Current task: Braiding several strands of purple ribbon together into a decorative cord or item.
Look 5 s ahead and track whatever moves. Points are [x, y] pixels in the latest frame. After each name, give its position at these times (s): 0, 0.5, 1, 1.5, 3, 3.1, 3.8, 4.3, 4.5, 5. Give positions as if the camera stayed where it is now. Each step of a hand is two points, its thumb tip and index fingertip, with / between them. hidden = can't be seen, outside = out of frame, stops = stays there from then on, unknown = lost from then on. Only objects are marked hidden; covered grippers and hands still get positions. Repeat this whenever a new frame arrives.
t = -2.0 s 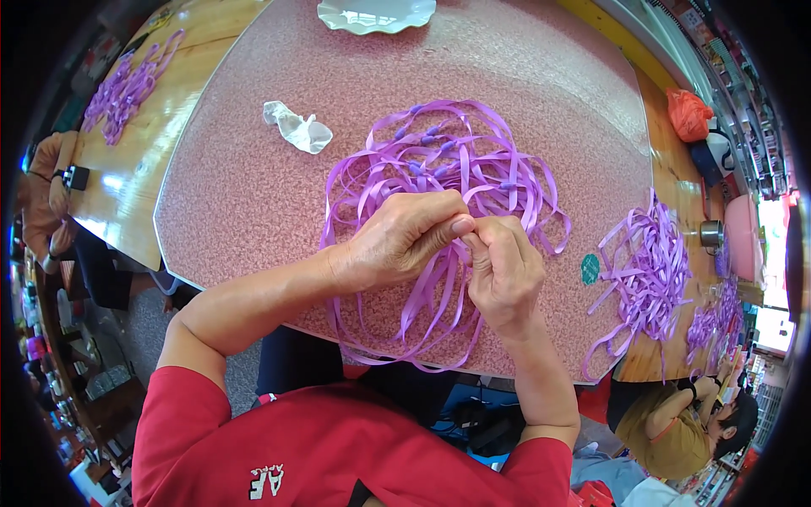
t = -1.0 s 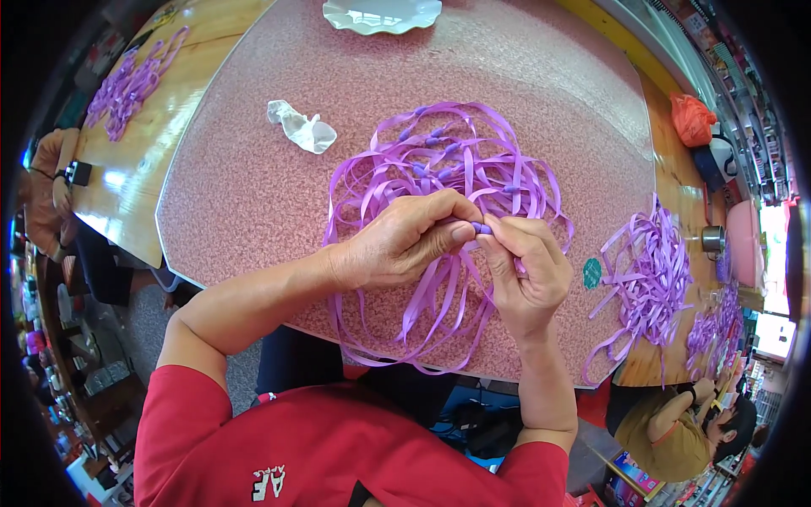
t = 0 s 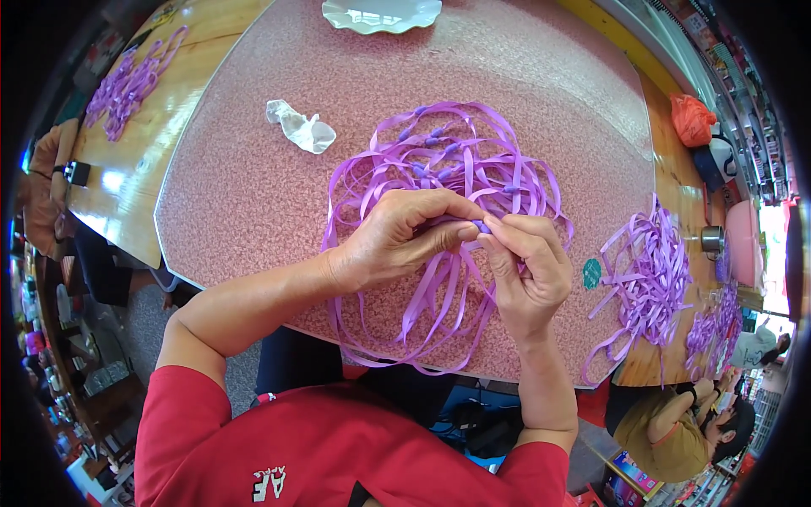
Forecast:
purple ribbon with a small purple clasp: [480, 228] [482, 232] [481, 234] [482, 236] [496, 221] [502, 215] [680, 167] [521, 191] [496, 193] [491, 194]
left hand: [472, 234]/[478, 215] [473, 238]/[474, 224] [474, 247]/[464, 238] [473, 239]/[475, 236] [498, 191]/[520, 199] [505, 183]/[528, 192] [705, 189]/[675, 138] [516, 165]/[518, 174] [489, 170]/[491, 177] [477, 191]/[482, 195]
right hand: [484, 236]/[493, 222] [489, 242]/[493, 228] [488, 242]/[486, 229] [483, 242]/[491, 231] [519, 223]/[526, 189] [522, 216]/[531, 180] [676, 187]/[683, 148] [538, 184]/[538, 157] [511, 188]/[508, 163] [496, 202]/[505, 192]

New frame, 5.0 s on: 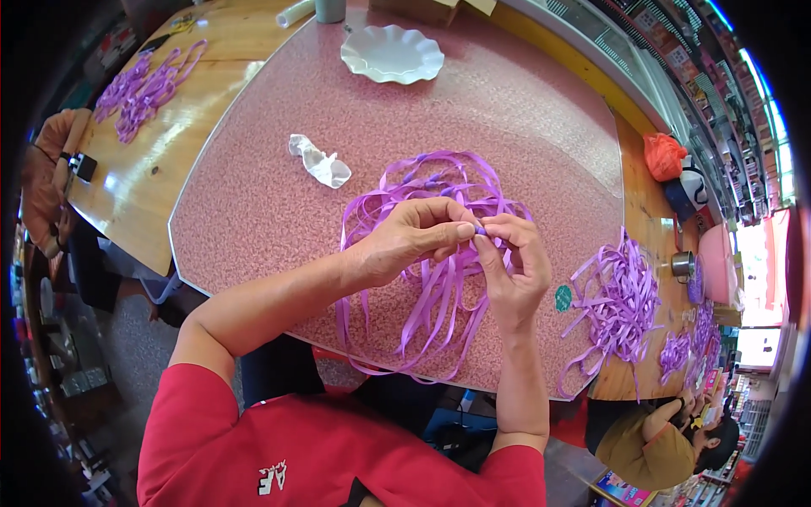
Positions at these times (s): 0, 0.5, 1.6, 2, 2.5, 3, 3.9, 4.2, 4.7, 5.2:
purple ribbon with a small purple clasp: [479, 231] [475, 235] [474, 239] [473, 241] [473, 238] [471, 242] [468, 242] [469, 244] [471, 246] [473, 252]
left hand: [468, 227]/[472, 231] [463, 230]/[470, 232] [465, 236]/[471, 237] [462, 241]/[467, 244] [464, 233]/[463, 241] [466, 253]/[463, 235] [457, 255]/[456, 239] [460, 249]/[464, 244] [459, 239]/[466, 257] [461, 249]/[462, 268]
right hand: [482, 237]/[490, 229] [480, 244]/[485, 228] [479, 246]/[481, 232] [477, 247]/[481, 238] [473, 243]/[478, 234] [480, 244]/[479, 237] [476, 248]/[473, 235] [477, 249]/[476, 236] stops

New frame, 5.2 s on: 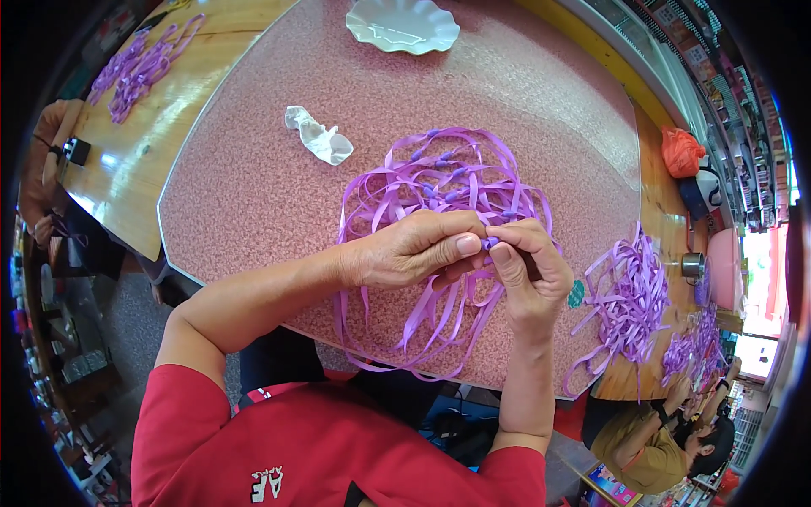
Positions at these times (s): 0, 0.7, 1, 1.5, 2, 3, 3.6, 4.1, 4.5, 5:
left hand: [477, 241]/[475, 261] [481, 241]/[481, 240] [478, 239]/[478, 248] [479, 239]/[466, 276] [474, 233]/[458, 278] [475, 232]/[480, 244] [474, 232]/[475, 237] [480, 228]/[466, 251] [478, 230]/[462, 249] [474, 224]/[469, 243]
right hand: [495, 246]/[495, 232] [491, 244]/[498, 237] [487, 243]/[495, 233] [491, 256]/[493, 248] [493, 259]/[491, 249] [485, 245]/[491, 233] [481, 239]/[491, 232] [482, 240]/[497, 234] [481, 241]/[495, 233] [481, 243]/[485, 233]

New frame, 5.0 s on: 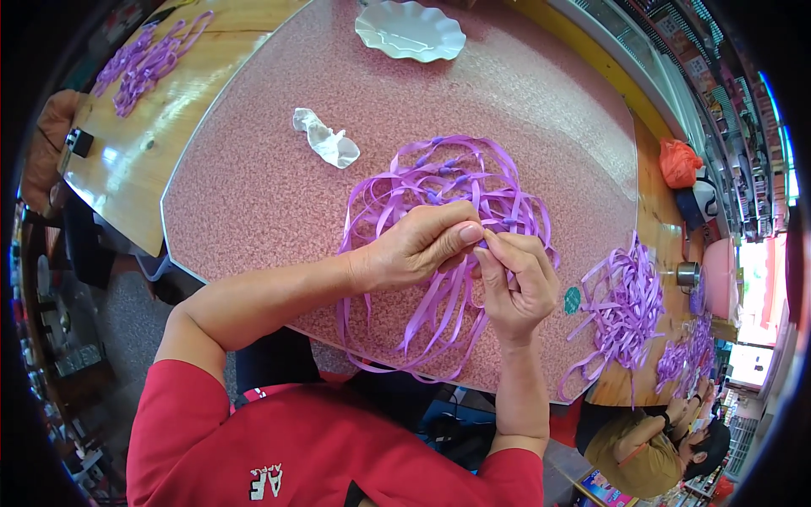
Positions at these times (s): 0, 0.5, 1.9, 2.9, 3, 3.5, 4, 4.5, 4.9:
purple ribbon with a small purple clasp: [482, 245] [481, 250] [482, 226] [459, 202] [461, 202] [465, 209] [468, 215] hidden hidden
purple ribbon strand: hidden hidden hidden hidden hidden [578, 287] [688, 247] [556, 299] [525, 239]
left hand: [476, 230]/[471, 249] [483, 236]/[476, 247] [473, 218]/[474, 232] [454, 209]/[463, 189] [458, 208]/[467, 193] unknown
right hand: [482, 248]/[487, 239] [489, 245]/[496, 238] [490, 235]/[493, 223] [586, 215]/[588, 204] [617, 233]/[616, 227] [589, 295]/[595, 301] [721, 270]/[711, 262] [533, 245]/[526, 241] [525, 220]/[524, 218]

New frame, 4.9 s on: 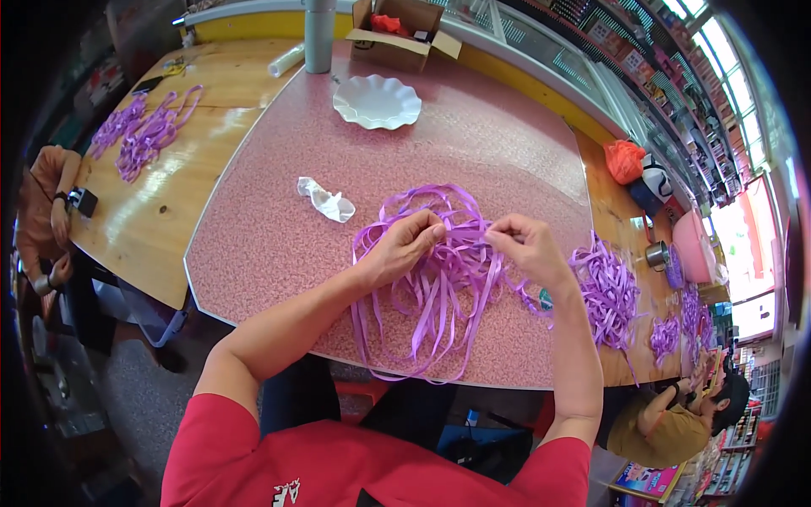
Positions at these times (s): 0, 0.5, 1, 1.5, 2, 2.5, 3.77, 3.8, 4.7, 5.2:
purple ribbon strand: [492, 253] [501, 253] [518, 267] [526, 269] stops
left hand: [444, 229]/[441, 241] [454, 247]/[450, 254] [446, 231]/[437, 242] [363, 106]/[361, 93] [428, 151]/[417, 149] [456, 235]/[463, 218] [443, 245]/[450, 235] [443, 247]/[450, 237] [440, 232]/[444, 228] [442, 237]/[439, 235]
right hand: [489, 240]/[488, 239] [510, 248]/[515, 235] [450, 245]/[453, 235] [475, 223]/[479, 222] [478, 220]/[479, 220] [466, 230]/[468, 229] [457, 234]/[448, 241] [458, 235]/[448, 240] [456, 240]/[460, 234] [456, 240]/[457, 239]

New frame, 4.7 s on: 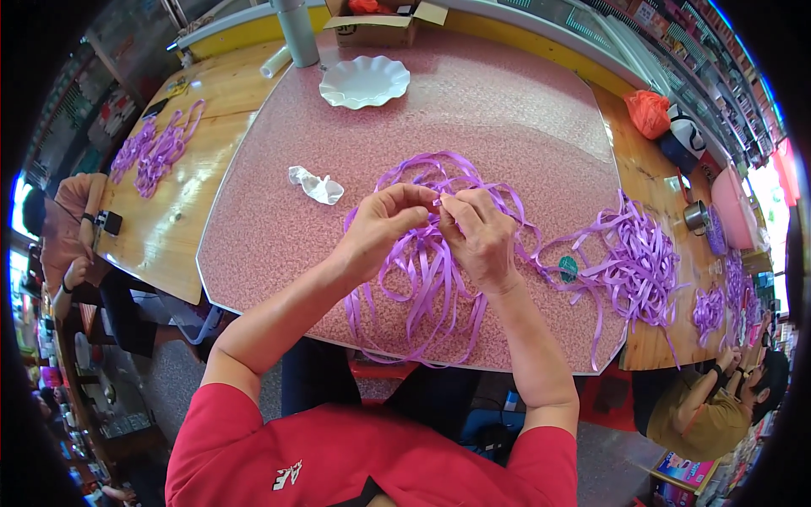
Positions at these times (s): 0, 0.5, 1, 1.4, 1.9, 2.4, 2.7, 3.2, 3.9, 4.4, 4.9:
purple ribbon strand: [533, 238] [534, 238] [532, 237] [529, 234] [526, 235] [525, 234] [525, 234] [524, 233] [537, 240] [563, 249] [620, 231]
left hand: [426, 201]/[433, 197] [433, 207]/[432, 206] [432, 207]/[431, 192] [429, 209]/[430, 198] [426, 211]/[421, 202] [428, 213]/[423, 205] [429, 215]/[424, 206] [429, 213]/[424, 205] [429, 218]/[431, 211] [434, 223]/[432, 221] [559, 259]/[564, 246]
right hand: [447, 209]/[447, 201] [446, 208]/[447, 207] [449, 202]/[441, 205] [451, 202]/[444, 204] [445, 211]/[442, 203] [445, 215]/[442, 209] [446, 214]/[443, 207] [450, 211]/[446, 207] [455, 208]/[458, 211] [462, 222]/[465, 224] [688, 121]/[657, 108]

